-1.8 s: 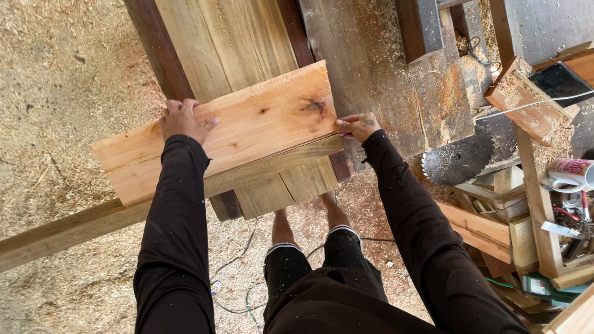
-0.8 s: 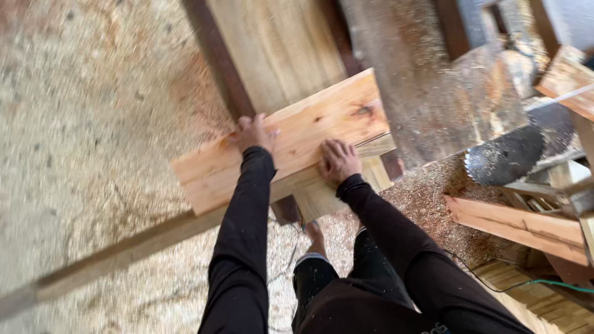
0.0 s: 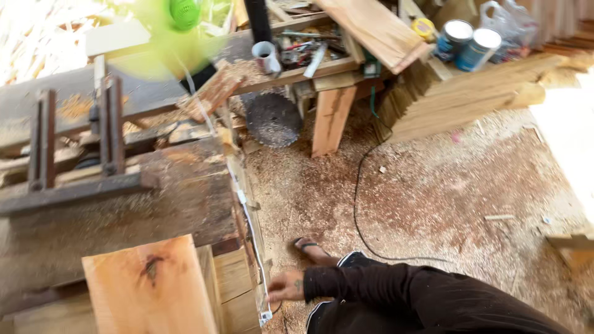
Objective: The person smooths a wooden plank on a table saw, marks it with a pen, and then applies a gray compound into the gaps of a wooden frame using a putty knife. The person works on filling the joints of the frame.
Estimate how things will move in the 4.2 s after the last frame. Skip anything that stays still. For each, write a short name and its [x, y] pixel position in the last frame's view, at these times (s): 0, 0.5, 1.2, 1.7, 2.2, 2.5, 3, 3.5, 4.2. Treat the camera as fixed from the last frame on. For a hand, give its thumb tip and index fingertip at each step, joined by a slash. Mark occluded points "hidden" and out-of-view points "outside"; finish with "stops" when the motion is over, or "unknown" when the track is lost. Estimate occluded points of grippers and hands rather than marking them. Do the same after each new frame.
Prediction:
wooden plank with a dark star-shaped knot: [153, 311] [356, 188] [446, 58] outside outside outside outside hidden hidden
wooden plank with a long dark streak: hidden hidden outside outside outside outside outside [456, 130] [274, 267]
left hand: [194, 292]/[193, 303] [296, 212]/[292, 213] [371, 97]/[361, 111] [465, 14]/[451, 29] outside outside outside [406, 220]/[396, 220] [305, 326]/[304, 322]
right hand: [268, 300]/[268, 294] [344, 227]/[336, 222] [537, 40]/[582, 13] outside outside outside outside [431, 86]/[431, 96] [253, 215]/[256, 223]

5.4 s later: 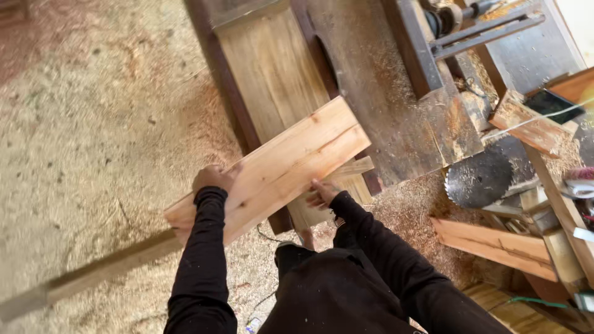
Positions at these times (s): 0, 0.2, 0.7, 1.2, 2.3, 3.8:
wooden plank with a long dark streak: [269, 174] [267, 162] [279, 161] [280, 163] [276, 150] [266, 136]
wooden saw sled with a long fence: [278, 97] [278, 97] [278, 97] [278, 97] [281, 93] [268, 74]
left hand: [239, 163]/[221, 178] [242, 149]/[223, 160] [254, 151]/[231, 151] [261, 159]/[236, 151] [288, 132]/[274, 119] [283, 116]/[269, 103]
right hand: [316, 175]/[312, 184] [361, 159]/[374, 153] [361, 150]/[368, 151] [331, 171]/[335, 159] [319, 154]/[320, 147] [315, 139]/[313, 131]

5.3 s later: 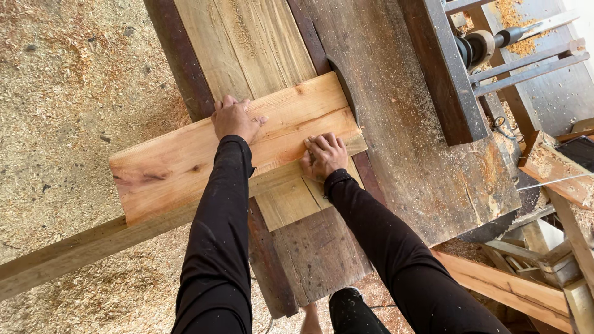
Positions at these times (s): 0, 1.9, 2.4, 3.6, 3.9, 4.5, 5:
wooden plank with a long dark streak: [239, 147] [405, 165] [503, 268] outside outside outside outside
wooden saw sled with a long fence: [255, 70] [374, 9] [374, 9] [374, 9] hidden hidden hidden
right hand: [310, 152]/[306, 141] [452, 203]/[420, 201] [573, 287]/[529, 266] outside outside outside outside

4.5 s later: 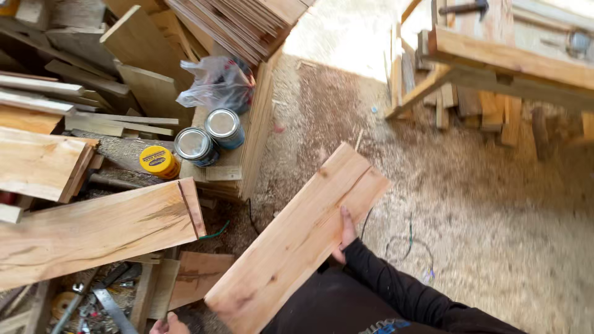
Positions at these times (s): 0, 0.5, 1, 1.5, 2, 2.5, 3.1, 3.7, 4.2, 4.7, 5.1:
wooden plank with a long dark streak: [297, 241] [308, 240] [357, 204] [495, 122] [498, 70] [492, 50] [487, 58] [534, 25] [534, 23] [523, 33] outside
blue ballpoint pen: hidden hidden hidden hidden outside outside outside outside [515, 24] [510, 45] outside
right hand: [340, 210]/[322, 209] [363, 219]/[344, 216] [408, 196]/[388, 195] [528, 142]/[501, 139] [546, 78]/[520, 88] [527, 54]/[505, 67] outside outside [545, 4]/outside [485, 47]/[505, 45] [470, 31]/[499, 32]

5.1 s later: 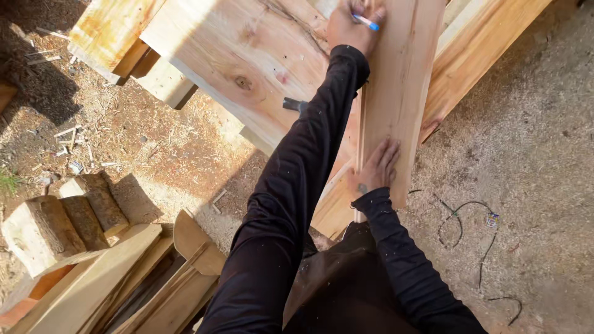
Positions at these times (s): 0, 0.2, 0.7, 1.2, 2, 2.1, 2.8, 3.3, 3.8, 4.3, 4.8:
wooden plank with a long dark streak: [397, 83] [347, 41] [330, 46] outside outside [309, 2] [331, 0] outside outside outside outside
blue ballpoint pen: [363, 20] [285, 10] [239, 29] outside outside [377, 8] [392, 43] outside outside outside [401, 31]
left hand: [379, 17]/[356, 22] outside/[286, 5] [260, 16]/[244, 22] outside outside [408, 14]/[402, 27] [405, 64]/[403, 58] outside outside outside [420, 32]/[411, 45]
right hand: [353, 170]/[388, 139] [359, 141]/[383, 107] [347, 121]/[355, 85] [329, 84]/[333, 45] [321, 74]/[328, 53] [320, 77]/[323, 71] [316, 70]/[323, 61] [330, 59]/[338, 41] [395, 82]/[400, 67] [390, 88]/[398, 70] [384, 101]/[393, 81]

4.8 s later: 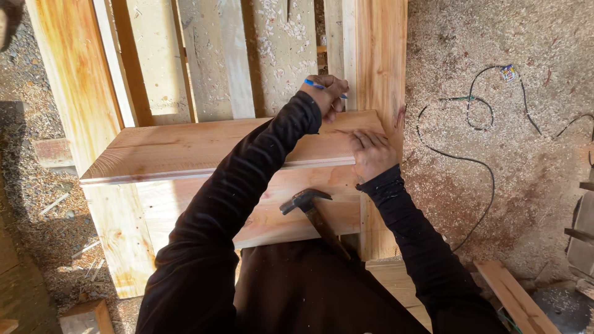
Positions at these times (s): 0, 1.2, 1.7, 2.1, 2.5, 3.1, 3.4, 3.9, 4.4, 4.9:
wooden plank with a long dark streak: [237, 147] [255, 147] [257, 144] [255, 144] [256, 146] [246, 143] [276, 180] [515, 331] outside outside
blue ballpoint pen: [325, 88] [341, 96] [337, 92] [327, 90] [253, 172] [256, 200] [252, 252] hidden hidden hidden
left hand: [342, 83]/[343, 92] [352, 94]/[352, 101] [352, 94]/[353, 100] [344, 88]/[343, 93] [267, 159]/[268, 151] [253, 205]/[256, 190] [230, 257]/[218, 250] [457, 286]/[450, 255] [566, 211]/[532, 201] outside
right hand: [360, 152]/[354, 133] [353, 153]/[351, 138] [352, 154]/[351, 138] [352, 155]/[351, 139] [355, 152]/[351, 137] [356, 155]/[348, 136] [390, 205]/[389, 191] outside outside outside

